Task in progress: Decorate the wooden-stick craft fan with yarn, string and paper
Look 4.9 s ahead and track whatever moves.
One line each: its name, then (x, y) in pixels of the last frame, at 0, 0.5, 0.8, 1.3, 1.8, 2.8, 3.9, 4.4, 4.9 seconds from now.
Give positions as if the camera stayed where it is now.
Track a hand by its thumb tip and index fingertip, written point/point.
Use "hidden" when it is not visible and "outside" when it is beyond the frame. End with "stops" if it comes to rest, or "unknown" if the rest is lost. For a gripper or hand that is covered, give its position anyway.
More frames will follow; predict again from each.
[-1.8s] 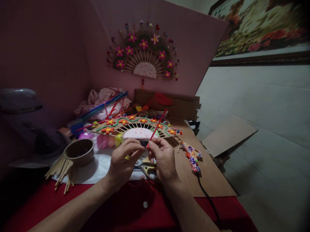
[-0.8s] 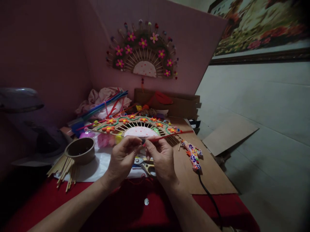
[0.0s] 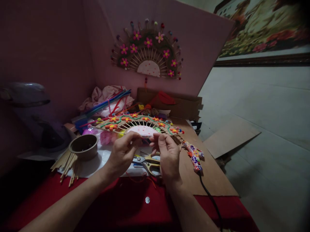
left hand: (141, 140)/(143, 142) (143, 142)/(145, 144) (143, 143)/(146, 145) (143, 145)/(149, 144) (143, 143)/(146, 140) (141, 147)/(151, 142) (144, 144)/(145, 143) (142, 144)/(145, 145) (145, 148)/(150, 147)
right hand: (157, 136)/(152, 137) (145, 144)/(143, 146) (145, 144)/(143, 146) (146, 142)/(146, 145) (147, 142)/(147, 145) (148, 141)/(146, 143) (146, 144)/(143, 145) (145, 145)/(144, 146) (148, 144)/(146, 146)

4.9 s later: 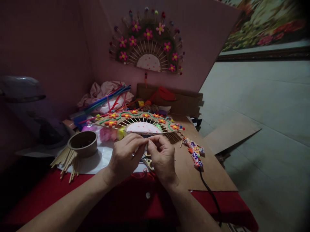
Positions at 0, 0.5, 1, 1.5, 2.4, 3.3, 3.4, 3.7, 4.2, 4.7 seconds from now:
left hand: (145, 144)/(150, 143) (142, 140)/(145, 137) (144, 141)/(147, 142) (144, 140)/(145, 141) (144, 145)/(147, 145) (144, 141)/(146, 140) stops

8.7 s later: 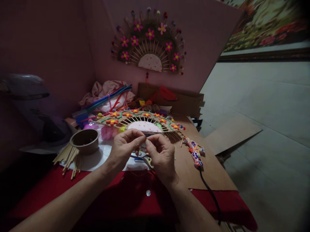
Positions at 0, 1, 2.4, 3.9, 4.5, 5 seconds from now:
right hand: (145, 141)/(145, 144) (145, 141)/(145, 143) (148, 140)/(145, 141) (147, 140)/(145, 142) (146, 140)/(145, 136) (147, 140)/(145, 138)

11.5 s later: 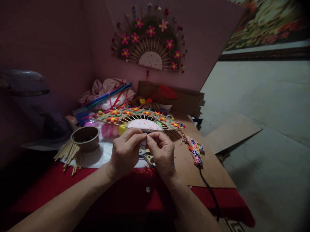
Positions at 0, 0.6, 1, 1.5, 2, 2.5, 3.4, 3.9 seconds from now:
left hand: (142, 138)/(149, 138) (147, 136)/(145, 137) (148, 136)/(145, 136) (147, 136)/(145, 136) (148, 137)/(146, 136) (146, 137)/(146, 137) (150, 137)/(145, 137) (150, 137)/(145, 137)

